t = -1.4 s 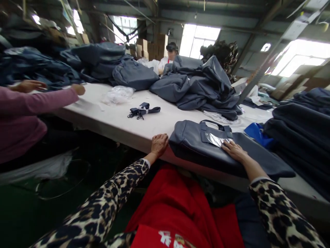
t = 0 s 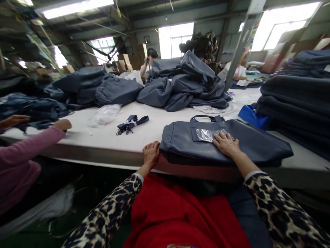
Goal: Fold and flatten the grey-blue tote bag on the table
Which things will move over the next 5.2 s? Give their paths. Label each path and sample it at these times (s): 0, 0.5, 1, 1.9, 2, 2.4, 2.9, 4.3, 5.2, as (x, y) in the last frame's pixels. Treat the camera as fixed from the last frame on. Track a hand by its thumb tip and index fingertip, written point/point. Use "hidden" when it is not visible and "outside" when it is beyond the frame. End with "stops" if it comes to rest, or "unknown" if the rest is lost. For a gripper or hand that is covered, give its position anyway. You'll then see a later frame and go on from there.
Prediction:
grey-blue tote bag with clear pocket: (214, 143) (213, 143) (213, 141) (212, 142) (210, 144) (209, 144) (193, 145) (189, 140) (185, 146)
left hand: (158, 149)/(160, 144) (161, 149)/(161, 143) (159, 176)/(159, 171) (201, 144)/(205, 136) (195, 145)/(198, 136) (191, 147)/(195, 137) (171, 142)/(177, 136) (228, 155)/(233, 138) unknown
right hand: (213, 139)/(214, 135) (213, 139)/(214, 134) (213, 139)/(214, 134) (215, 142)/(215, 135) (217, 144)/(216, 136) (235, 139)/(235, 129) (225, 150)/(229, 140) (238, 123)/(237, 126) (230, 119)/(233, 124)

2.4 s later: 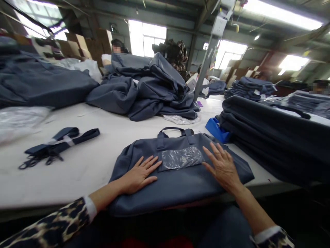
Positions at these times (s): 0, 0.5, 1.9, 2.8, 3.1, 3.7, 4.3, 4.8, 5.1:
grey-blue tote bag with clear pocket: (179, 170) (159, 176) (154, 169) (151, 173) (152, 172) (161, 173) (157, 172) (154, 171) (155, 170)
left hand: (156, 177)/(163, 162) (129, 173)/(139, 162) (200, 186)/(204, 162) unknown
right hand: (206, 162)/(205, 149) (196, 180)/(200, 165) (208, 143)/(207, 144) (200, 136)/(203, 140) (188, 147)/(188, 138) (186, 151)/(184, 141) (151, 208)/(142, 187) (150, 201)/(143, 186) (151, 200)/(140, 186)

